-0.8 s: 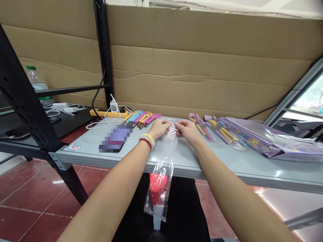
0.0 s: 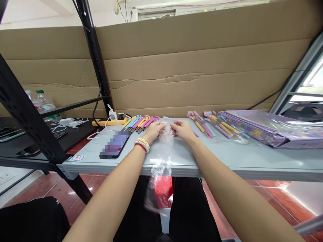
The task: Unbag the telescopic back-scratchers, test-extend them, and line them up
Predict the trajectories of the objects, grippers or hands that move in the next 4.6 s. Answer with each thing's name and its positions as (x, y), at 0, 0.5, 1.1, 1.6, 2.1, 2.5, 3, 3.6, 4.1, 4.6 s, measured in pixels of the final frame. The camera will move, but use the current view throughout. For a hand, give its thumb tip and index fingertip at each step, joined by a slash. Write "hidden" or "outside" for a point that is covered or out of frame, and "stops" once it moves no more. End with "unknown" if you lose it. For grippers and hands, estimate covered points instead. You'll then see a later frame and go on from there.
empty clear plastic sleeve: (161, 165) (169, 112) (188, 97) (247, 98) hidden hidden hidden hidden hidden hidden
purple telescopic back-scratcher: (194, 132) (194, 132) (194, 132) (194, 132) (194, 132) (194, 132) (183, 125) (176, 115) (176, 117) (174, 120)
left hand: (167, 126)/(165, 128) (168, 127)/(164, 127) (157, 116)/(157, 119) (160, 122)/(160, 123) (164, 128)/(163, 128) (164, 131)/(163, 132) (163, 134)/(163, 133) (162, 122)/(160, 124) (172, 129)/(170, 128) (164, 126)/(166, 124)
right hand: (169, 123)/(172, 126) (175, 116)/(178, 118) (184, 111)/(188, 115) (261, 110)/(267, 111) (278, 117)/(290, 117) (218, 111)/(221, 111) (186, 128)/(188, 126) (178, 121)/(180, 122) (168, 124)/(170, 126) (177, 118)/(178, 119)

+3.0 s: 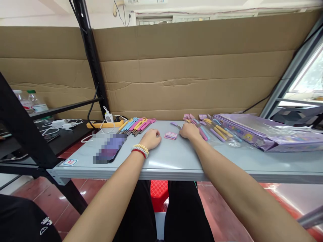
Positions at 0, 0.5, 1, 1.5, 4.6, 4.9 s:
purple telescopic back-scratcher: (180, 128) (172, 119) (173, 121) (170, 125) (175, 132) (175, 128)
left hand: (159, 137)/(159, 136) (159, 126)/(157, 127) (169, 133)/(166, 131) (160, 129)/(163, 128) (100, 123)/(110, 121) (105, 119)/(114, 120)
right hand: (182, 132)/(184, 130) (175, 124)/(176, 125) (164, 128)/(167, 129) (173, 122)/(175, 123) (267, 128)/(259, 127) (267, 129)/(258, 127)

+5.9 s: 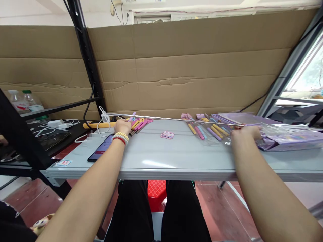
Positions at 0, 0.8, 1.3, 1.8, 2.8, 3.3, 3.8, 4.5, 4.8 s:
purple telescopic back-scratcher: (177, 120) (178, 121) (178, 114) (175, 128) (131, 115) (128, 123) hidden hidden hidden
left hand: (133, 122)/(129, 123) (105, 113)/(114, 114) (145, 113)/(145, 116) (165, 133)/(165, 135) (130, 120)/(128, 118) (129, 125)/(127, 124) (146, 118)/(146, 116) (159, 136)/(160, 133) (161, 137)/(160, 131)
right hand: (261, 128)/(254, 126) (261, 129)/(254, 125) (213, 108)/(212, 115) (189, 117)/(192, 127) (190, 118)/(190, 127) (188, 119)/(188, 128) (179, 115)/(182, 121) (165, 139)/(165, 128) (164, 138)/(163, 129)

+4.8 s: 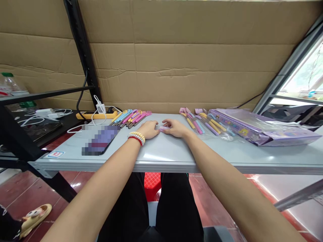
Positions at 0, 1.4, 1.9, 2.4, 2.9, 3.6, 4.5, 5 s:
light blue telescopic back-scratcher: (199, 124) hidden (195, 121) (193, 116) (169, 105) (149, 112) (147, 110) (145, 111)
clear plastic sleeve with pink header: (198, 122) hidden (194, 119) (192, 114) (166, 103) (143, 111) (142, 108) (140, 109)
pink header card: hidden hidden hidden hidden (148, 93) (119, 108) (115, 105) (114, 104)
left hand: (159, 130)/(158, 124) (160, 133)/(159, 126) (161, 133)/(160, 128) (161, 134)/(160, 128) (164, 118)/(162, 121) (152, 109)/(152, 113) (155, 105)/(152, 110) (158, 113)/(155, 113)
right hand: (161, 131)/(161, 123) (190, 121)/(198, 120) (193, 123)/(197, 122) (193, 119)/(197, 119) (183, 111)/(178, 109) (160, 118)/(160, 114) (170, 112)/(170, 115) (165, 113)/(167, 118)

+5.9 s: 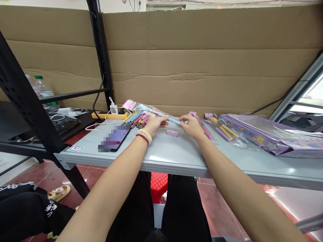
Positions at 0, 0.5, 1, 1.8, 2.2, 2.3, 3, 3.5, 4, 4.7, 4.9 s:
light blue telescopic back-scratcher: (159, 115) (158, 114) (158, 115) (159, 113) (161, 113) (161, 113) (167, 115) (172, 116) (190, 118) (187, 128) hidden
clear plastic sleeve with pink header: (154, 112) (152, 112) (153, 113) (153, 110) (152, 111) (152, 110) (150, 110) (150, 110) (155, 111) (166, 139) (164, 142)
pink header card: (129, 105) (125, 106) (129, 106) (129, 105) (121, 112) (120, 115) (122, 110) (122, 103) (139, 107) (164, 113) (171, 115)
left hand: (170, 116)/(166, 117) (167, 115)/(165, 116) (169, 115)/(166, 117) (169, 113)/(166, 116) (161, 107)/(159, 112) (159, 106)/(157, 112) (162, 107)/(160, 112) (154, 105)/(155, 111) (151, 106)/(153, 109) (172, 126)/(171, 132) (174, 131)/(172, 137)
right hand: (178, 123)/(178, 123) (177, 122)/(177, 124) (173, 125)/(176, 126) (175, 122)/(175, 121) (179, 119)/(179, 120) (179, 119)/(180, 120) (175, 121)/(177, 126) (176, 119)/(186, 127) (190, 121)/(194, 125) (186, 127)/(190, 129) (180, 115)/(179, 126)

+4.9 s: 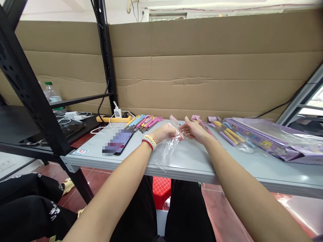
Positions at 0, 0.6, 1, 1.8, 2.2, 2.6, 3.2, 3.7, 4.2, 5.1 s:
clear plastic sleeve with pink header: (167, 146) (181, 159) (186, 171) (172, 171) (161, 167) (164, 168) (165, 169) (167, 171) (165, 165) (163, 163)
pink header card: (174, 119) (183, 118) (176, 127) (175, 128) (176, 130) (177, 130) (176, 131) (175, 131) (176, 128) (176, 127)
left hand: (177, 135)/(175, 141) (183, 126)/(180, 139) (178, 132)/(177, 132) (172, 132)/(173, 130) (172, 132)/(172, 125) (172, 132)/(177, 125) (171, 133)/(175, 125) (172, 132)/(176, 125) (175, 131)/(174, 123) (175, 130)/(176, 124)
right hand: (183, 119)/(182, 129) (184, 125)/(184, 119) (178, 133)/(177, 124) (176, 130)/(177, 128) (178, 125)/(183, 132) (179, 122)/(183, 133) (182, 127)/(183, 125) (179, 131)/(180, 132) (180, 127)/(182, 130) (179, 127)/(181, 128)

